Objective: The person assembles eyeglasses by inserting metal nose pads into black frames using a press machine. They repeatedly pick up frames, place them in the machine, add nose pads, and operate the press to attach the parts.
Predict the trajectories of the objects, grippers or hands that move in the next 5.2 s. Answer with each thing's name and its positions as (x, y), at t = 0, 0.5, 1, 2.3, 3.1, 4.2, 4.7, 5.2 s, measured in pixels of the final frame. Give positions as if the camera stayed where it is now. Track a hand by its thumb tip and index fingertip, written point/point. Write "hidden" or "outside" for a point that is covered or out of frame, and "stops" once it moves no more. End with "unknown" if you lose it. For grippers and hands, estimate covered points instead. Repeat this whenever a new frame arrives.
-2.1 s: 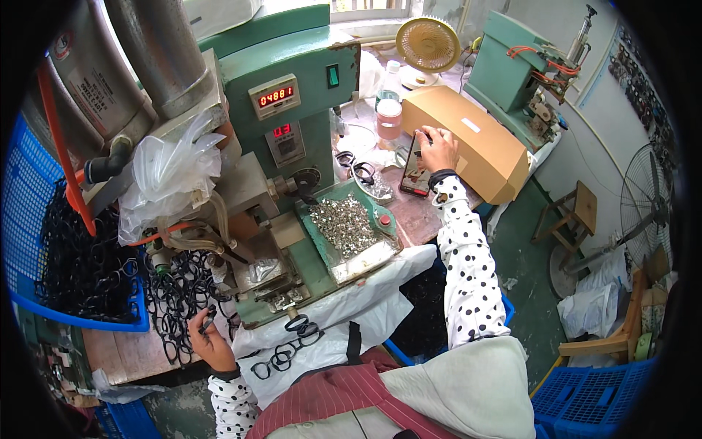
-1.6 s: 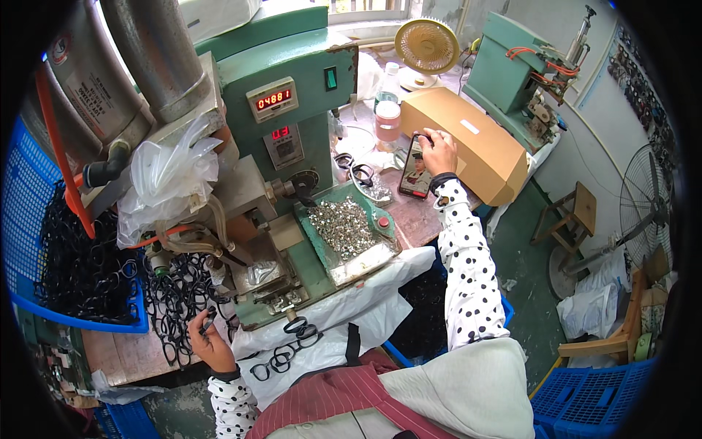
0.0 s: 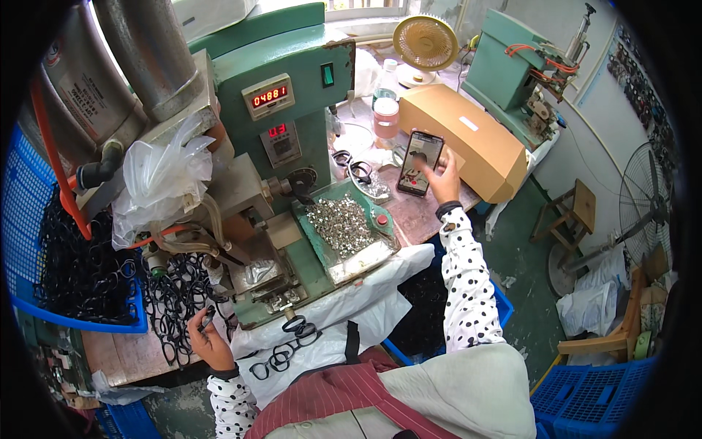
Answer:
left hand: (206, 319)/(204, 311) (205, 319)/(205, 312) (208, 320)/(206, 312) (209, 320)/(207, 312) (204, 325)/(203, 318) (164, 304)/(163, 297) (151, 317)/(154, 304) (160, 321)/(163, 309)
right hand: (421, 168)/(447, 150) (404, 179)/(436, 170) (407, 186)/(432, 174) (418, 199)/(428, 186) (408, 186)/(425, 188) (344, 256)/(356, 240) (366, 216)/(370, 214) (420, 194)/(424, 191)

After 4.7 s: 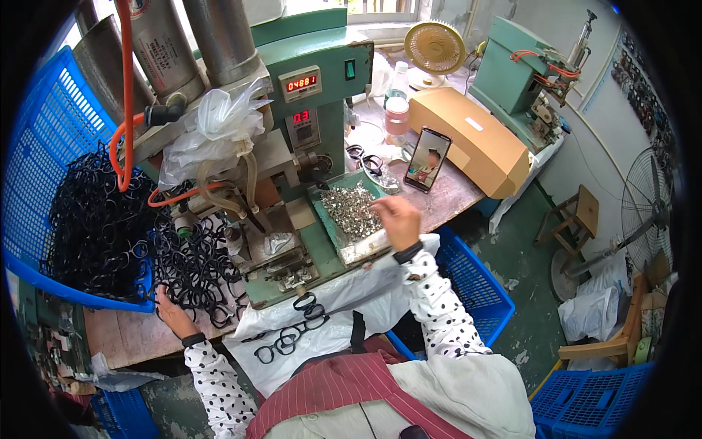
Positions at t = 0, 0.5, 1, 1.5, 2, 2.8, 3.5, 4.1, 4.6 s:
black eyeglass frame: hidden hidden hidden hidden (195, 271) (228, 221) (294, 251) (342, 258) (351, 248)
left hand: (160, 296)/(164, 284) (169, 300)/(173, 289) (172, 303)/(174, 291) (164, 304)/(170, 293) (194, 276)/(192, 264) (203, 237)/(207, 225) (279, 289)/(280, 271) (314, 284)/(320, 265) (243, 274)/(240, 265)
right hand: (377, 204)/(380, 203) (427, 190)/(431, 187) (424, 193)/(430, 190) (420, 199)/(422, 198) (330, 205)/(328, 200) (281, 233)/(297, 209) (290, 226)/(298, 207) (373, 197)/(373, 191) (376, 201)/(373, 194)

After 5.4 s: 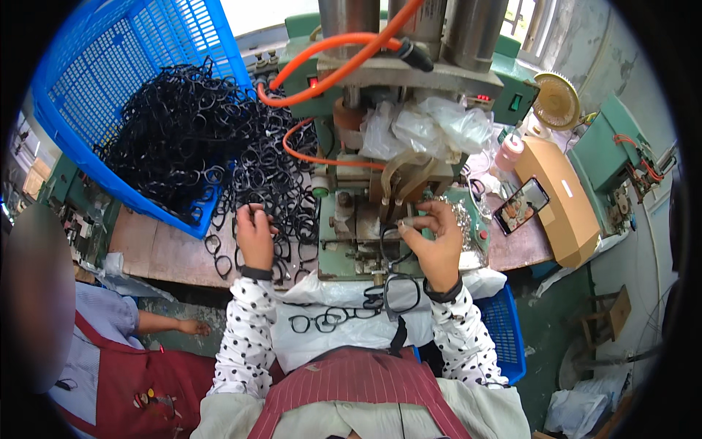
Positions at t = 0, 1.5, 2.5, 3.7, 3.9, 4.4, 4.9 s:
black eyeglass frame: (252, 211) (339, 182) (309, 184) (401, 265) stops
left hand: (258, 210)/(261, 207) (338, 189)/(339, 173) (322, 192)/(325, 172) (392, 278)/(415, 263) (396, 277)/(417, 262) (261, 223)/(256, 228) (252, 218)/(255, 228)
right hand: (403, 227)/(416, 207) (461, 224)/(462, 221) (406, 219)/(419, 208) (470, 230)/(477, 223) (461, 228)/(466, 227) (469, 223)/(469, 219) (451, 218)/(451, 211)

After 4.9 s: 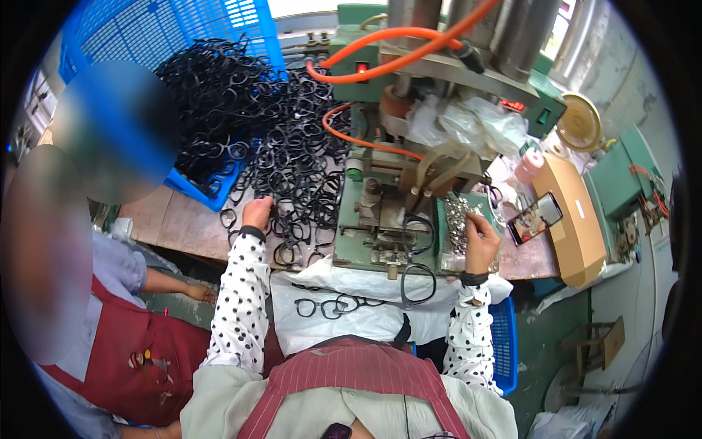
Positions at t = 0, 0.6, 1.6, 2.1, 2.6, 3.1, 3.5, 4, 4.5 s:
black eyeglass frame: hidden (344, 209) (354, 174) (351, 160) (355, 162) (362, 161) (361, 158) (364, 163) (366, 177)
left hand: (271, 198)/(272, 209) (341, 209)/(342, 193) (353, 171)/(353, 164) (352, 165)/(355, 160) (357, 168)/(357, 161) (358, 168)/(359, 161) (360, 167)/(360, 160) (361, 172)/(359, 163) (363, 177)/(360, 171)
right hand: (468, 221)/(468, 214) (418, 218)/(429, 202) (412, 217)/(415, 214) (413, 214)/(414, 212) (477, 220)/(476, 213) (473, 222)/(475, 221) (464, 210)/(466, 203) (414, 215)/(423, 208) (405, 209)/(426, 198)

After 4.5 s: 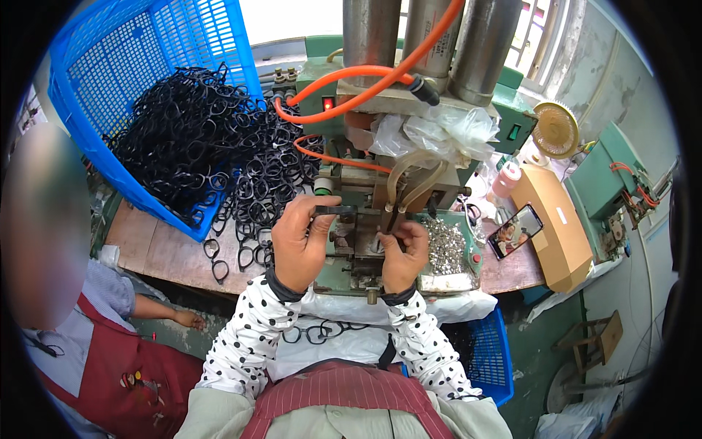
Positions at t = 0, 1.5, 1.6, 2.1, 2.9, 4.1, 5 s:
black eyeglass frame: (336, 210) (395, 283) (395, 283) (395, 283) (392, 285) hidden hidden
black eyeglass frame: hidden hidden hidden hidden (259, 213) (393, 284) (392, 286)
left hand: (332, 210)/(329, 203) (377, 294)/(386, 276) (369, 294)/(376, 274) (274, 254)/(270, 244) (261, 211)/(266, 219) (383, 294)/(407, 281) (268, 257)/(270, 254)
right hand: (379, 235)/(399, 224) (464, 245)/(465, 246) (467, 246)/(468, 246) (464, 246)/(461, 246) (406, 244)/(408, 231) (452, 252)/(459, 247) (454, 249)/(456, 244)

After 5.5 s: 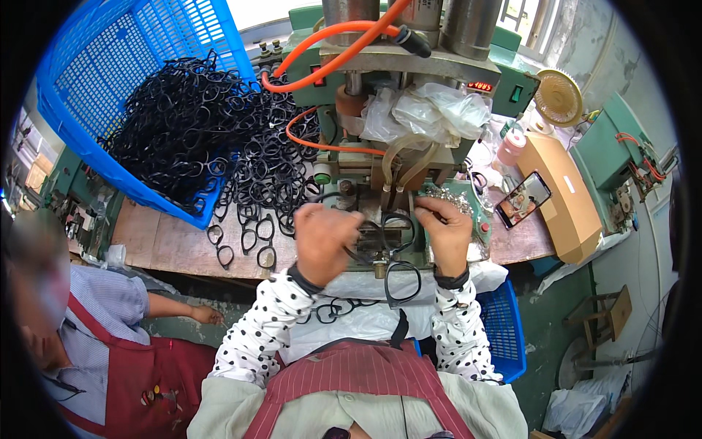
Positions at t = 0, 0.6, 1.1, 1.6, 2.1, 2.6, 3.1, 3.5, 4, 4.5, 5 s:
black eyeglass frame: (353, 228) (393, 267) (400, 259) (401, 259) (401, 259) (401, 259) hidden hidden hidden hidden hidden
black eyeglass frame: hidden hidden hidden hidden (289, 198) (358, 231) (385, 246) (401, 258) stops
black eyeglass frame: hidden hidden hidden hidden hidden hidden hidden hidden hidden (286, 213) (282, 193)
left hand: (350, 233)/(358, 217) (391, 278)/(414, 266) (395, 272)/(420, 258) (355, 243)/(353, 228) (296, 211)/(289, 204) (370, 243)/(381, 223) (385, 277)/(409, 265) (393, 269)/(419, 257) (402, 272)/(421, 258) (291, 207)/(289, 212) (291, 204)/(273, 180)
right hand: (417, 211)/(418, 197) (389, 207)/(412, 181) (464, 225)/(473, 217) (466, 217)/(469, 218) (460, 219)/(463, 215) (420, 211)/(419, 199) (388, 209)/(407, 182) (459, 207)/(471, 196) (457, 217)/(460, 215) (464, 217)/(464, 213) (440, 209)/(440, 199)

